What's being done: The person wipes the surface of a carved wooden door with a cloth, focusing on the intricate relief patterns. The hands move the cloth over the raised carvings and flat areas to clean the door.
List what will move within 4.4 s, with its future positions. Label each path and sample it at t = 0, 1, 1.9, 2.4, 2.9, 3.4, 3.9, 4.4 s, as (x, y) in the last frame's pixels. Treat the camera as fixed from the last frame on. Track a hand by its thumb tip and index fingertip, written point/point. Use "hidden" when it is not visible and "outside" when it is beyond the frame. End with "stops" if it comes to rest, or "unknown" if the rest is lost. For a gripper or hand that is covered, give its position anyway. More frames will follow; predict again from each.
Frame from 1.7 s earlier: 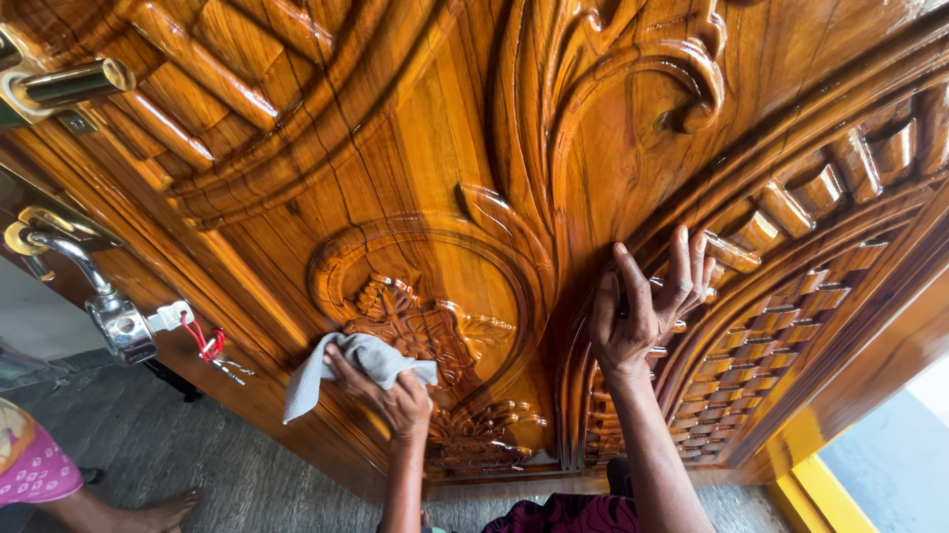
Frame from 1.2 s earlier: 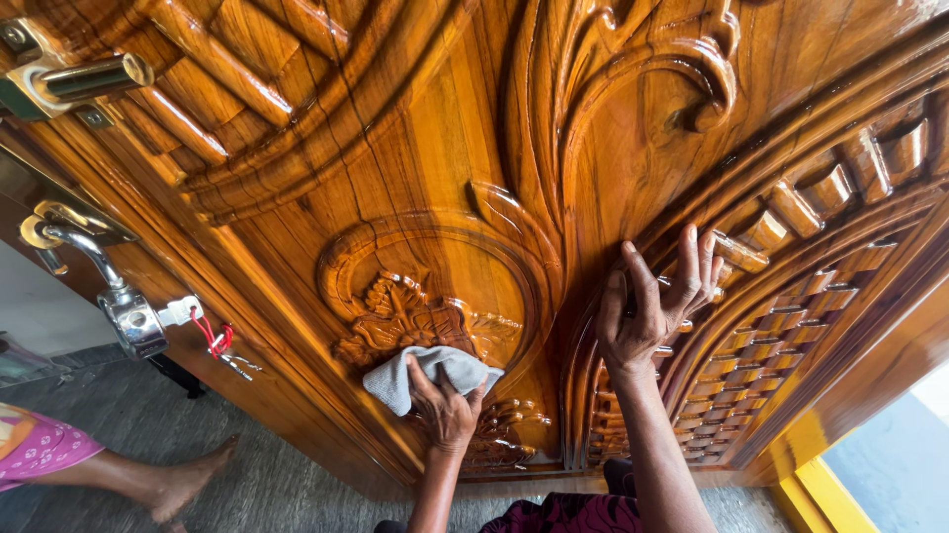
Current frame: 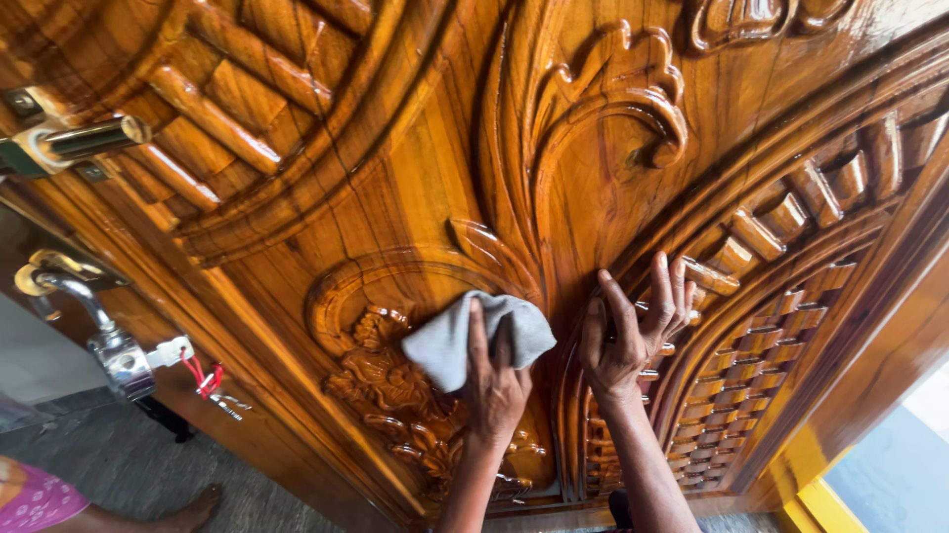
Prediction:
light gray cloth: (477, 335) (381, 390) (453, 337) (488, 389) (425, 340) (390, 405) (395, 371) (479, 377)
left hand: (525, 340)/(497, 305) (426, 382)/(352, 386) (512, 344)/(473, 342) (524, 406)/(508, 374) (478, 349)/(453, 339) (439, 399)/(386, 385) (444, 363)/(370, 364) (518, 387)/(505, 360)

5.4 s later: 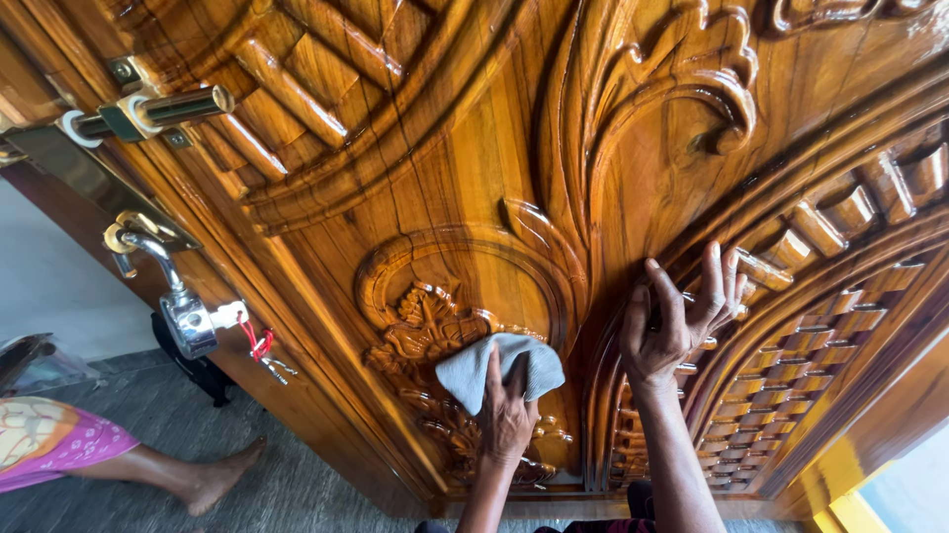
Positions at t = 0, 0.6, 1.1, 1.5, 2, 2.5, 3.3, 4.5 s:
light gray cloth: (500, 367) (407, 315) (403, 334) (500, 326) (483, 391) (415, 363) (420, 340) (445, 332)
left hand: (536, 382)/(524, 352) (458, 315)/(383, 298) (453, 336)/(378, 328) (550, 337)/(528, 321) (524, 409)/(508, 376) (459, 360)/(399, 353) (464, 342)/(409, 324) (494, 341)/(458, 314)

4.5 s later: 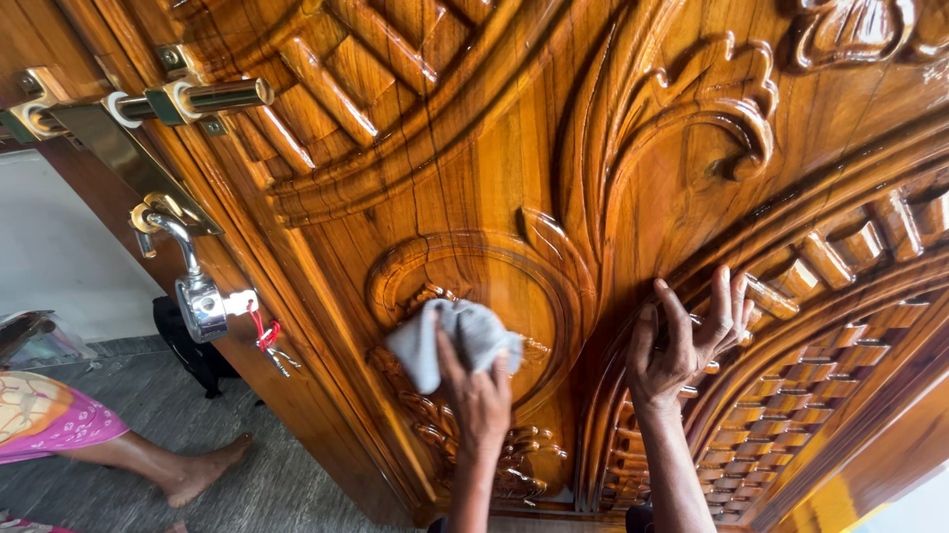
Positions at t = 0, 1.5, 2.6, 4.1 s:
light gray cloth: (454, 339) (416, 355) (493, 394) (535, 395)
left hand: (501, 350)/(467, 322) (460, 360)/(417, 342) (524, 407)/(489, 382) (574, 412)/(542, 380)

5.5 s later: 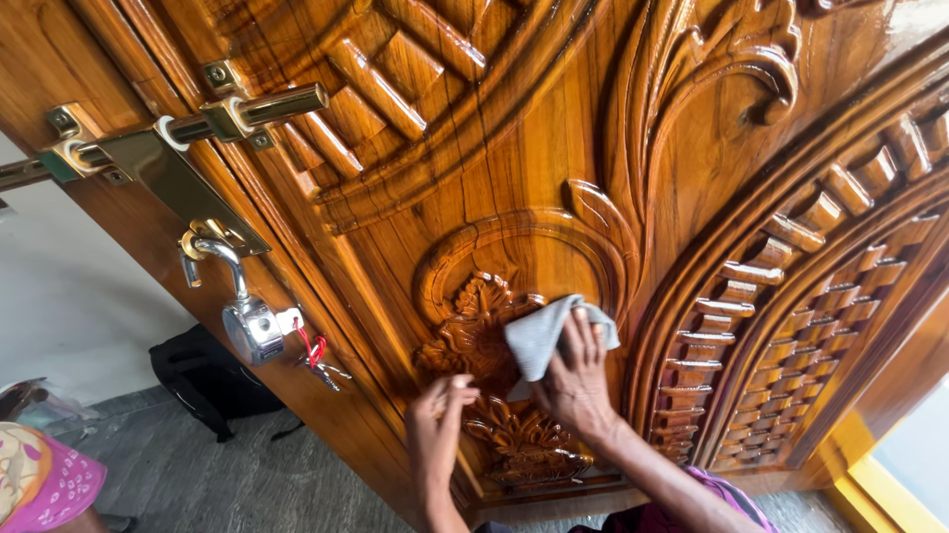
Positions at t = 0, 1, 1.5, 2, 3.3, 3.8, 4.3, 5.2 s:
light gray cloth: (556, 335) (539, 299) (571, 287) (487, 278) (559, 276) (529, 212) (517, 214) (495, 240)
left hand: (458, 381)/(468, 379) (488, 376)/(442, 342) (570, 376)/(532, 326) (481, 377)/(432, 344) (497, 374)/(446, 338) (494, 374)/(444, 337) (498, 374)/(448, 338) (453, 384)/(429, 351)
right hand: (529, 375)/(542, 327) (528, 336)/(524, 301) (539, 347)/(533, 298) (460, 317)/(415, 280) (543, 271)/(522, 233) (500, 194)/(509, 131) (522, 263)/(493, 216) (495, 287)/(472, 227)

